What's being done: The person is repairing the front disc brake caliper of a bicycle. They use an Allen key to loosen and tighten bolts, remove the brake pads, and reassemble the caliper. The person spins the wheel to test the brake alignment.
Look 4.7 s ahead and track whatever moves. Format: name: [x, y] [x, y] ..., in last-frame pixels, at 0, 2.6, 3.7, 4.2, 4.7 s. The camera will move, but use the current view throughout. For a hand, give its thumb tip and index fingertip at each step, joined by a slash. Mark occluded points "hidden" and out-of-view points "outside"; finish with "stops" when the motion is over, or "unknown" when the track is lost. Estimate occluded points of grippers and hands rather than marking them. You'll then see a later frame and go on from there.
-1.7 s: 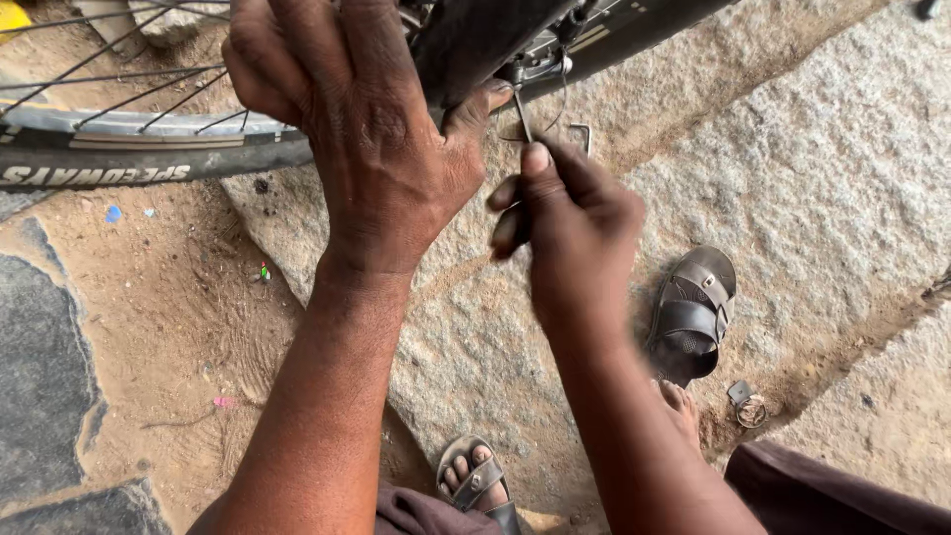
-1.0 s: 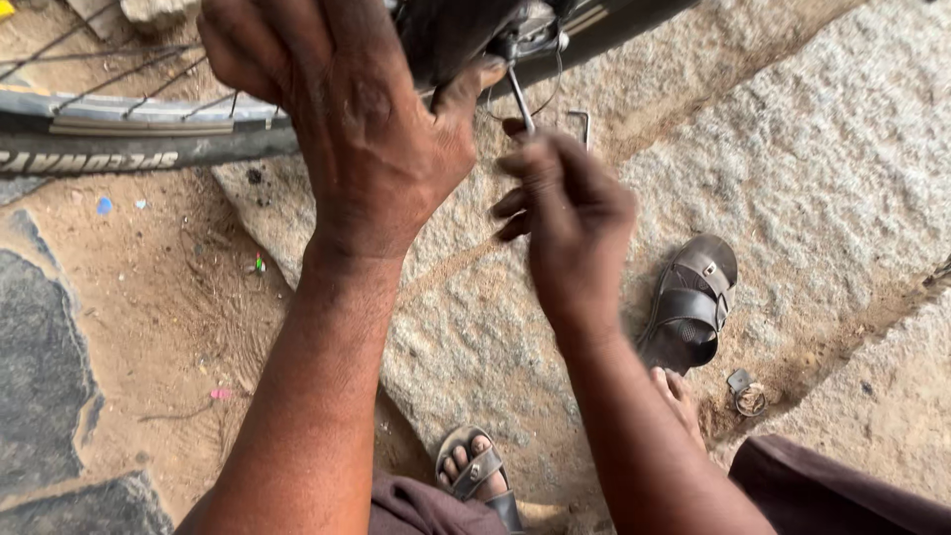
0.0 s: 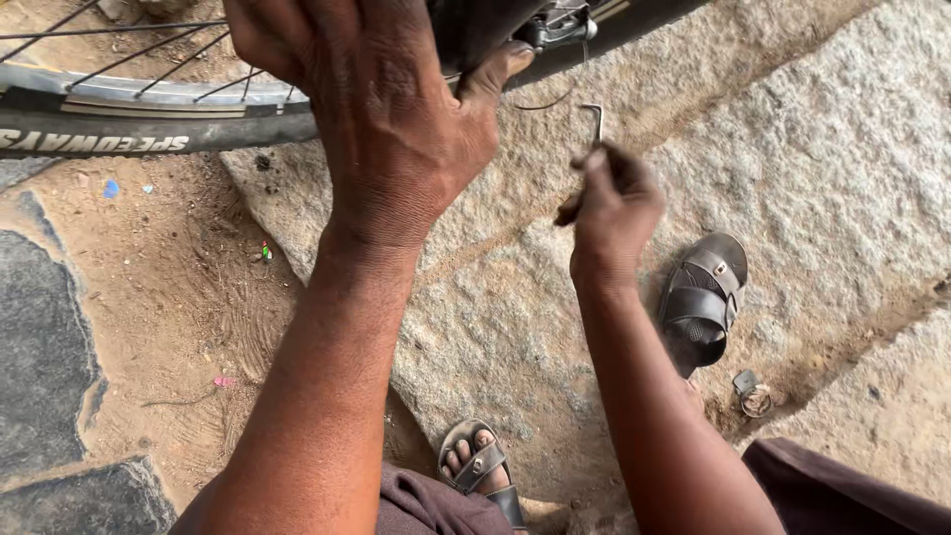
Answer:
bicycle front wheel: [290, 74] outside hidden hidden hidden
left hand: [475, 82]/outside [493, 38]/outside unknown
right hand: [592, 152]/[585, 146] [273, 336]/[256, 328] [469, 353]/[471, 343] [446, 425]/[457, 418] [444, 346]/[450, 337]

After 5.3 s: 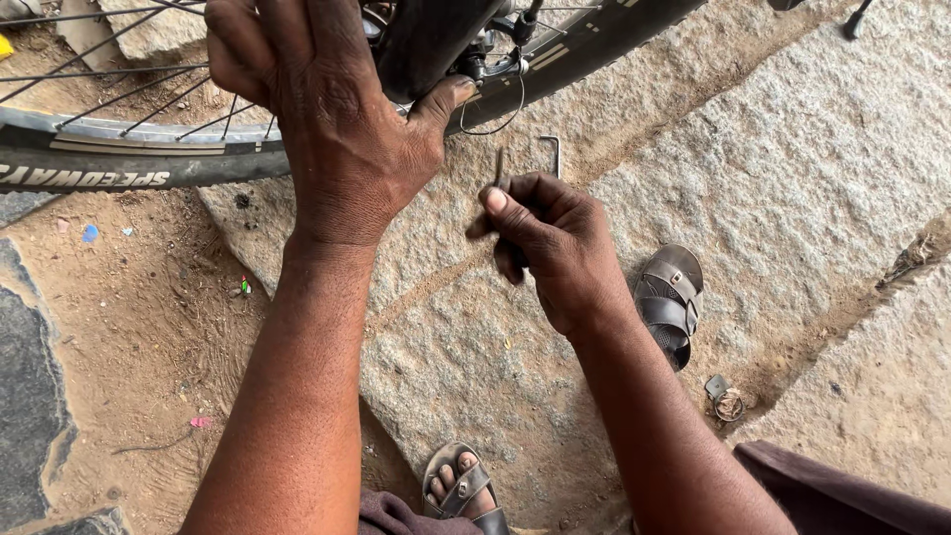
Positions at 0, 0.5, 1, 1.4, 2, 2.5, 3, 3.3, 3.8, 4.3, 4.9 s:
dark Allen key: [498, 175] [489, 126] [484, 120] [485, 110] [482, 116] [479, 116] [484, 108] [483, 133] [485, 129] [488, 122] [482, 131]
bicycle front wheel: [297, 89] [301, 92] [297, 97] [295, 101] stops
left hand: [438, 109]/outside [429, 113]/outside [428, 115]/[317, 1] [423, 116]/[320, 7] [429, 115]/[333, 4] [432, 114]/[337, 3] [430, 116]/[328, 7] [429, 117]/[330, 7] [430, 117]/[336, 7] [432, 113]/[337, 1] [432, 115]/[336, 9]
right hand: [492, 198]/[486, 197] [492, 156]/[486, 154] [486, 151]/[490, 140] [487, 143]/[493, 130] [480, 144]/[485, 132] [496, 135]/[489, 128] [476, 145]/[478, 115] [505, 140]/[464, 127] [496, 149]/[496, 121] [494, 143]/[484, 139] [457, 181]/[483, 165]

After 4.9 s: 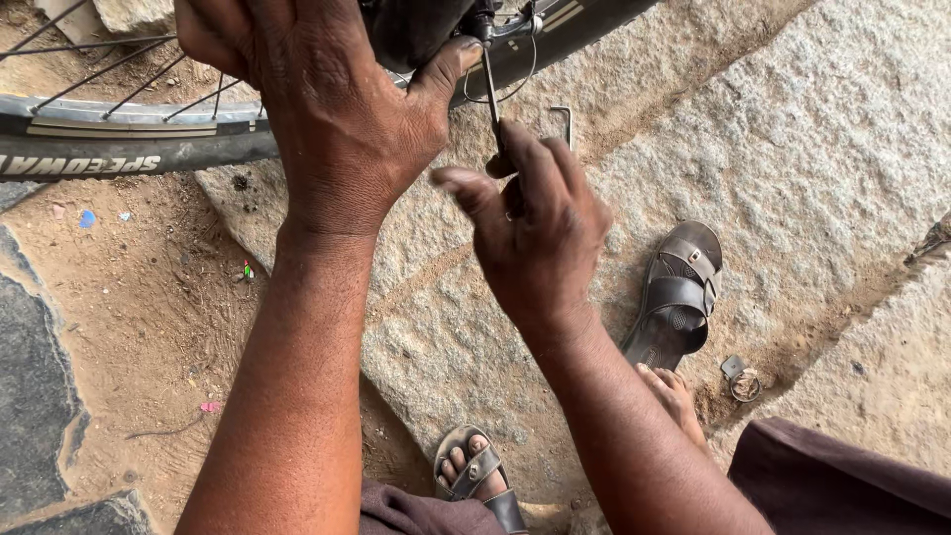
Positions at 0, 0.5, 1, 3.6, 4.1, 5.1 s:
dark Allen key: [493, 104] [503, 105] [494, 86] [551, 117] [544, 111] [512, 86]
bicycle front wheel: [282, 82] [274, 87] [263, 91] hidden [384, 1] [359, 52]
right hand: [467, 162]/[495, 142] [509, 127]/[503, 180] [499, 140]/[483, 152] [544, 126]/[544, 144] [549, 120]/[553, 115] [564, 105]/[566, 105]

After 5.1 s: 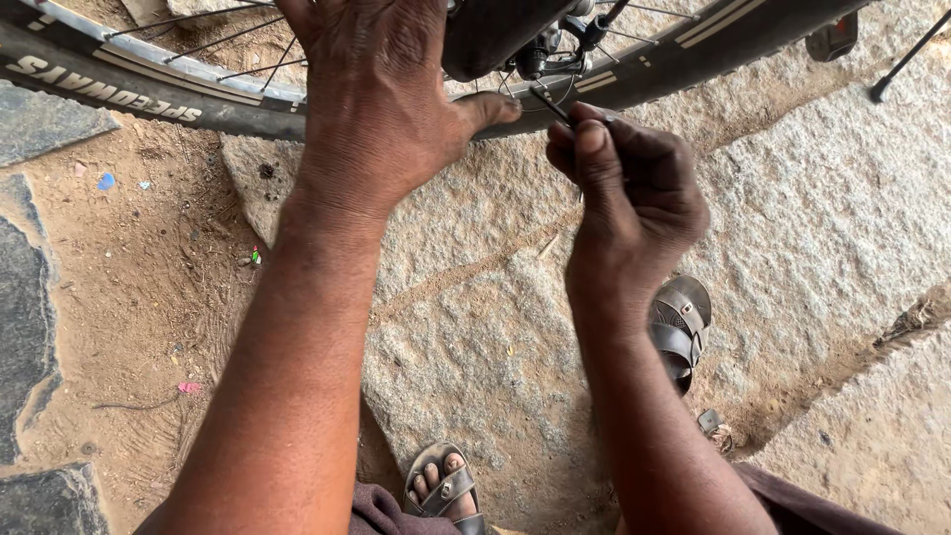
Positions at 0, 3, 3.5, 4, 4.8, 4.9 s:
dark Allen key: [554, 108] [555, 70] hidden hidden hidden [547, 285]
bicycle front wheel: [416, 59] hidden [430, 45] [421, 38] stops
right hand: [600, 131]/[600, 133] [584, 34]/[553, 52] [549, 104]/[522, 93] [492, 136]/[501, 162] [517, 225]/[518, 233] [539, 249]/[550, 232]

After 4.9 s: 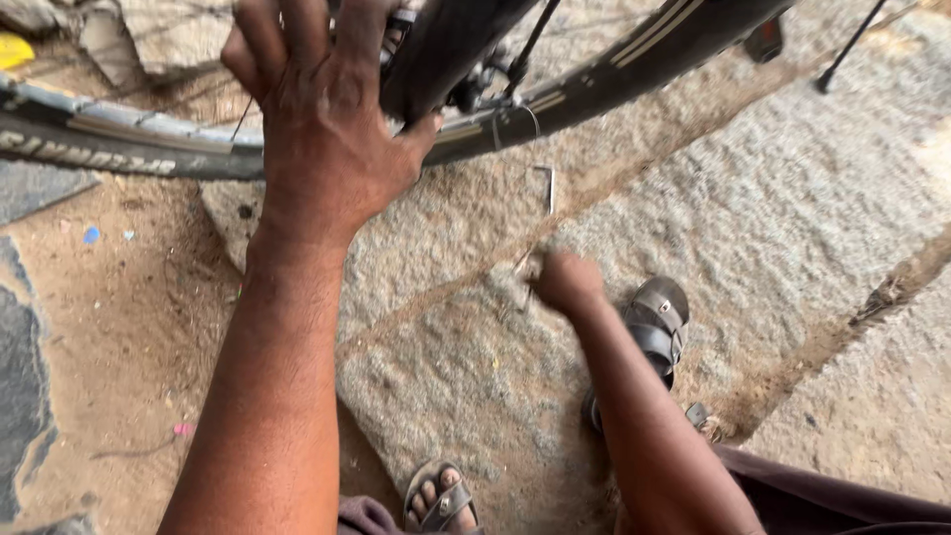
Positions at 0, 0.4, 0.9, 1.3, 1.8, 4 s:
dark Allen key: [529, 294] [527, 391] stops
left hand: [417, 110]/outside [422, 108]/outside [429, 109]/outside [458, 125]/[381, 3] [489, 128]/[422, 48] unknown
right hand: [517, 260]/[526, 243] [495, 160]/[493, 132] [480, 118]/[479, 103] [486, 138]/[475, 139] [478, 145]/[479, 147] [428, 257]/[414, 181]

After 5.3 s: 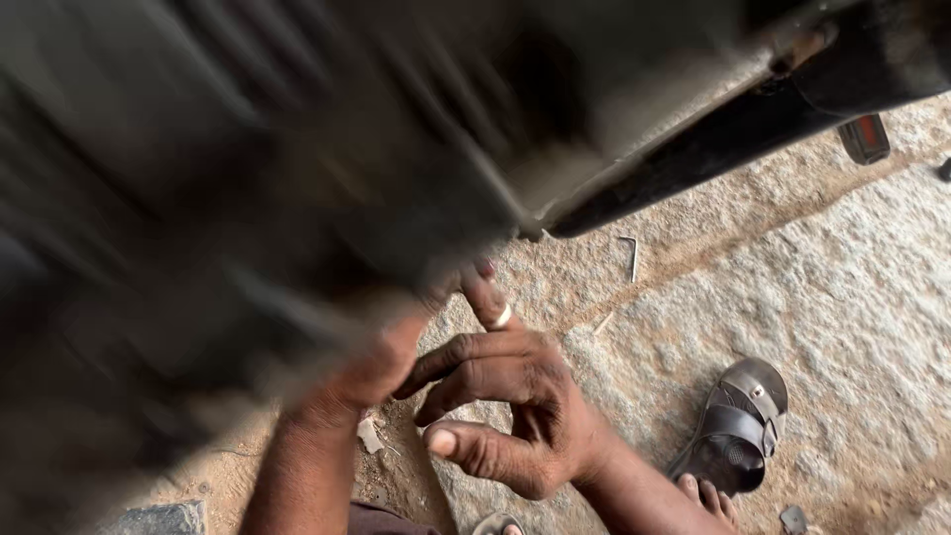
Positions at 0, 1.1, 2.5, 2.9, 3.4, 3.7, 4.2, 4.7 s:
bicycle front wheel: [327, 178] [319, 230] stops
left hand: [451, 267]/[467, 251] [468, 300]/[482, 250] [409, 252]/[452, 230] [316, 211]/[349, 165] [345, 214]/[354, 154] [415, 238]/[424, 174] [401, 257]/[419, 192] [447, 318]/[472, 252]
right hand: [419, 452]/[433, 433] [416, 451]/[423, 419] [449, 439]/[452, 417] [448, 454]/[451, 435] [431, 472]/[429, 437] [420, 480]/[419, 442] [406, 497]/[415, 465] [406, 499]/[412, 461]

